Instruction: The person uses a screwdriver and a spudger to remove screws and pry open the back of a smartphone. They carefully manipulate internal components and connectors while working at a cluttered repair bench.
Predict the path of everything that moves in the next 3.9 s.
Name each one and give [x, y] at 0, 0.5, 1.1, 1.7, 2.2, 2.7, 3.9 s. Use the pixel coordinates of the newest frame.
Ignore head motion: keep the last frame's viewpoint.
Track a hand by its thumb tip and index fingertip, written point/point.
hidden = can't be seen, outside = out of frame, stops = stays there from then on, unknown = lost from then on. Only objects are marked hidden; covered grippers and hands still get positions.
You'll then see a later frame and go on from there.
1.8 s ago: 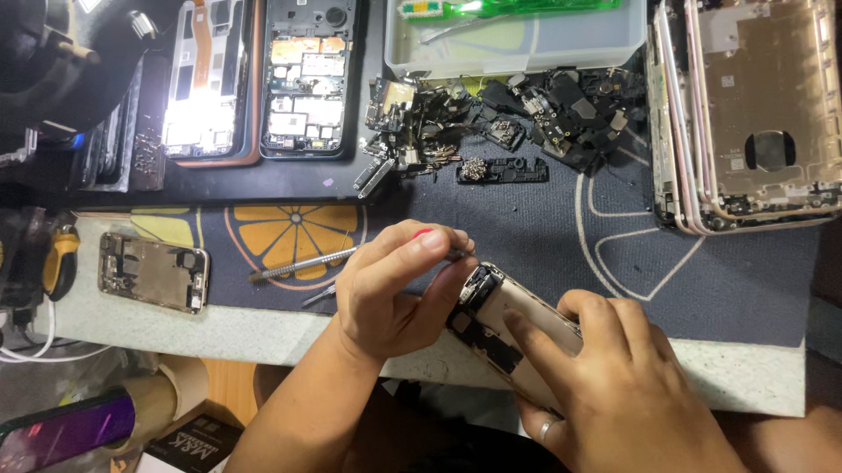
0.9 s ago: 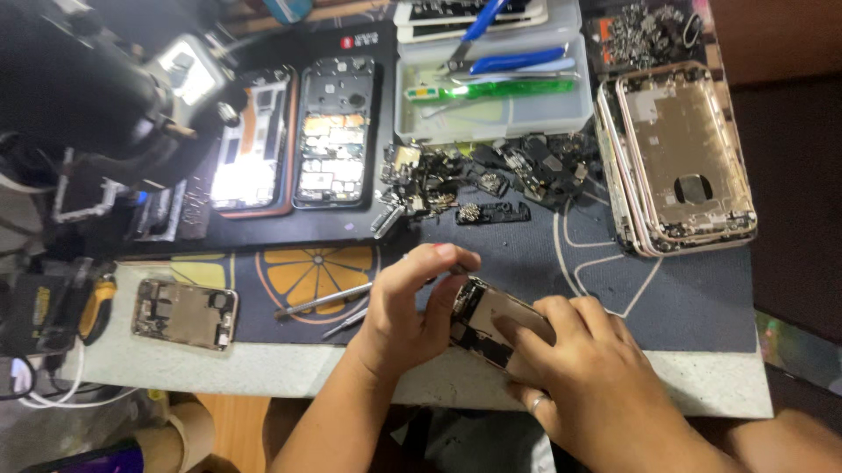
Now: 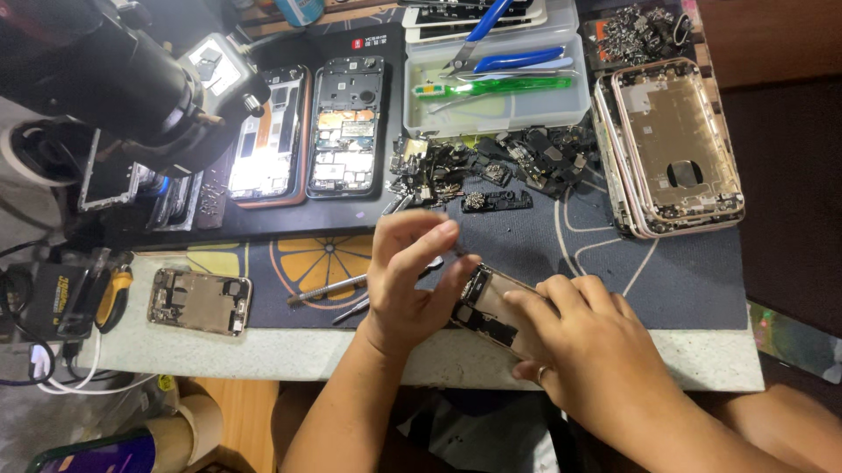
silver precision screwdriver with red cap: [457, 247] [462, 248] [459, 247] [458, 258] [457, 262] [461, 259] [475, 260]
left hand: [470, 251]/[448, 223] [460, 254]/[451, 227] [474, 250]/[450, 218] [476, 272]/[421, 220] [470, 264]/[446, 244] [471, 261]/[449, 238] [466, 258]/[468, 237]
right hand: [529, 377]/[515, 295] [523, 378]/[520, 294] [528, 377]/[515, 275] [523, 314]/[508, 290] [513, 308]/[507, 290] [517, 313]/[503, 293] [522, 312]/[506, 293]

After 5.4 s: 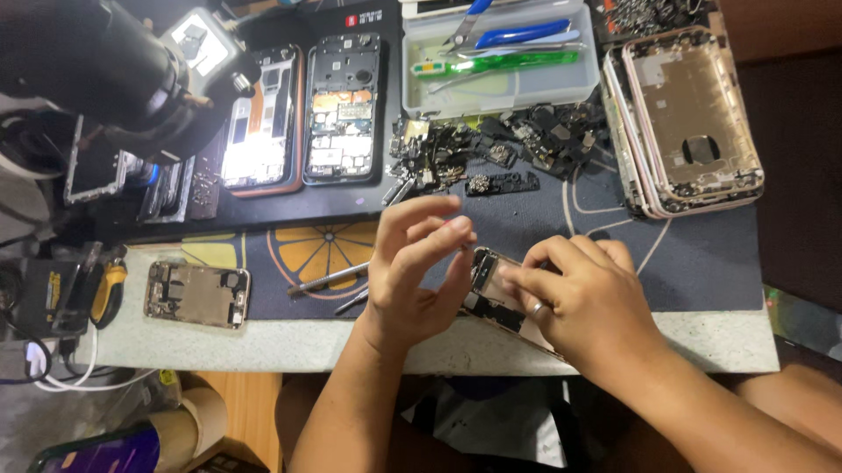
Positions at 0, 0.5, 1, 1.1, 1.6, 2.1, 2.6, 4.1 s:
silver precision screwdriver with red cap: [467, 243] [463, 243] [458, 244] [451, 242] [456, 247] [407, 239] [417, 243] [445, 263]
rose-gold phone back housing: [524, 306] [527, 311] [525, 312] [526, 311] [524, 315] [530, 330] [516, 306] [537, 330]
left hand: [469, 246]/[462, 221] [474, 245]/[465, 221] [469, 246]/[450, 216] [462, 244]/[429, 219] [468, 256]/[425, 225] [432, 232]/[375, 227] [431, 243]/[382, 228] [476, 273]/[456, 251]
right hand: [517, 299]/[505, 278] [508, 286]/[505, 264] [508, 283]/[502, 262] [507, 282]/[503, 262] [500, 285]/[499, 270] [488, 209]/[488, 197] [527, 357]/[517, 274] [563, 400]/[545, 326]

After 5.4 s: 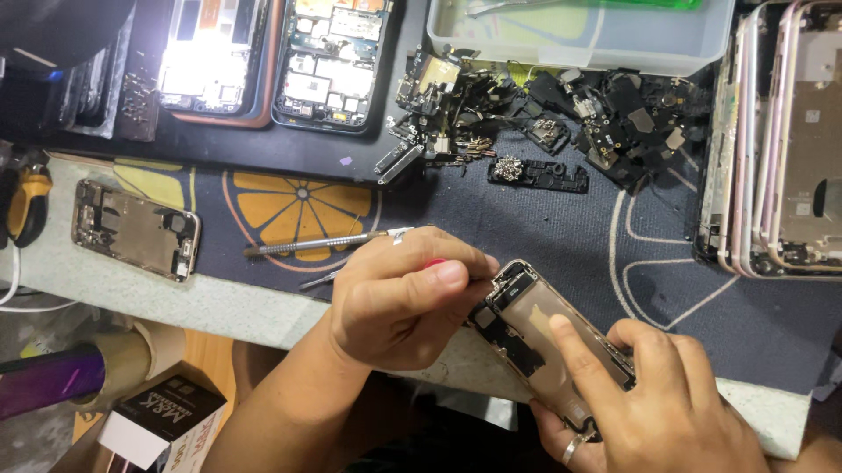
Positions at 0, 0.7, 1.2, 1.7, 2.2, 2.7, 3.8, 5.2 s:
silver precision screwdriver with red cap: [460, 271] [470, 271] [478, 266] [479, 260] [490, 259] [484, 268] [448, 254] [409, 251]
left hand: [487, 283]/[468, 263] [494, 276]/[474, 253] [482, 282]/[490, 260] [480, 277]/[470, 251] [492, 278]/[499, 257] [501, 288]/[486, 245] [471, 259]/[402, 219] [442, 251]/[340, 218]
right hand: [552, 419]/[561, 326] [552, 419]/[559, 329] [550, 417]/[561, 331] [552, 417]/[560, 327] [553, 420]/[561, 326] [553, 420]/[561, 330] [552, 397]/[570, 306] [561, 398]/[578, 306]

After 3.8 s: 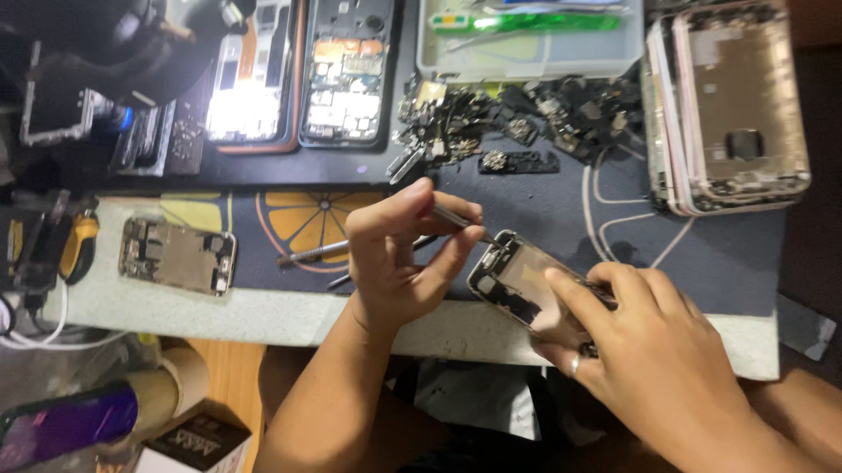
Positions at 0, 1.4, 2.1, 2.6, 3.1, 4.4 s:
silver precision screwdriver with red cap: [454, 219] [427, 208] [476, 217] [479, 217] [485, 219] [496, 218]
left hand: [471, 230]/[420, 187] [450, 213]/[381, 180] [489, 235]/[458, 189] [493, 232]/[471, 186] [498, 232]/[479, 186] [507, 233]/[488, 190]
right hand: [555, 357]/[556, 273] [563, 359]/[563, 275] [550, 375]/[555, 297] stops

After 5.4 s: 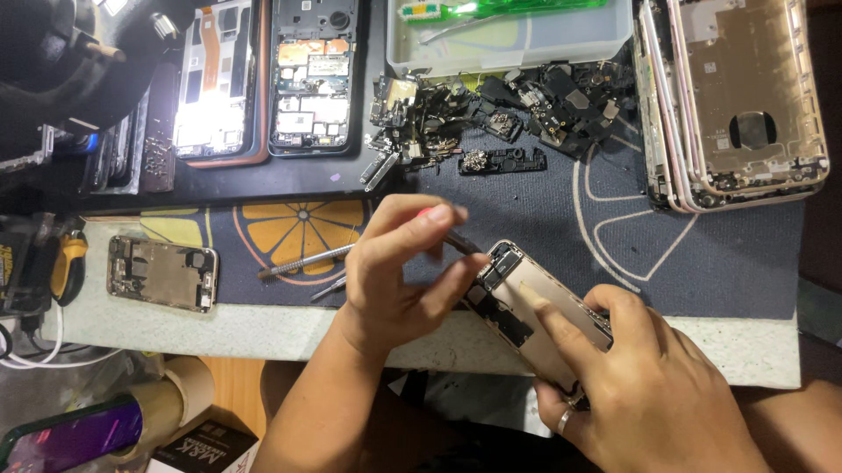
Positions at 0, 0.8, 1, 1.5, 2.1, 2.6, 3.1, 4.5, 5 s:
silver precision screwdriver with red cap: [457, 240] [441, 236] [419, 227] [411, 229] [353, 214] [368, 212] [397, 208] [411, 201] [408, 189]
rose-gold phone back housing: [541, 322] [538, 320] [536, 310] [562, 343] [562, 343] [553, 321] [548, 313] [550, 321] [565, 327]
left hand: [480, 249]/[441, 200] [456, 244]/[397, 209] [443, 231]/[365, 205] [438, 238]/[348, 200] [388, 215]/[294, 197] [399, 213]/[303, 194] [426, 209]/[335, 187] [439, 207]/[361, 178] [438, 197]/[358, 158]
right hand: [542, 396]/[551, 311] [546, 403]/[549, 308] [553, 376]/[545, 294] [546, 307]/[559, 259] [493, 182]/[492, 158] [525, 366]/[538, 260] [518, 339]/[522, 256] [521, 292]/[521, 272] [525, 256]/[521, 247]

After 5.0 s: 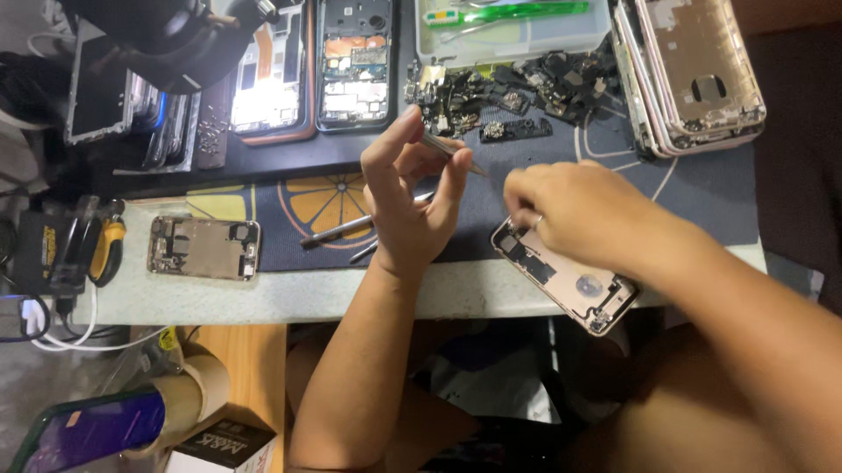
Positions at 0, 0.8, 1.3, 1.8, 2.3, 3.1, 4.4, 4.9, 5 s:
silver precision screwdriver with red cap: [442, 147] [435, 150] [439, 149] [435, 155] [329, 165] [308, 172] [452, 167] [459, 176] [460, 178]
rose-gold phone back housing: [566, 273] [559, 266] [557, 264] [567, 270] [567, 270] [567, 270] [547, 267] [543, 274] [542, 272]
small black and silver phone module: hidden hidden [538, 223] [565, 164] [538, 176] [400, 139] hidden hidden hidden
left hand: [463, 157]/[408, 118] [456, 157]/[402, 120] [461, 159]/[409, 123] [454, 163]/[402, 127] [348, 152]/[267, 157] [290, 169]/[233, 169] [461, 180]/[417, 140] [466, 193]/[431, 157] [470, 191]/[434, 150]
right hand: [528, 218]/[523, 212] [537, 249]/[524, 215] [538, 239]/[542, 213] [585, 182]/[576, 164] [558, 195]/[555, 177] [436, 140]/[421, 131] [551, 335]/[556, 252] [556, 331]/[556, 265] [559, 330]/[557, 265]

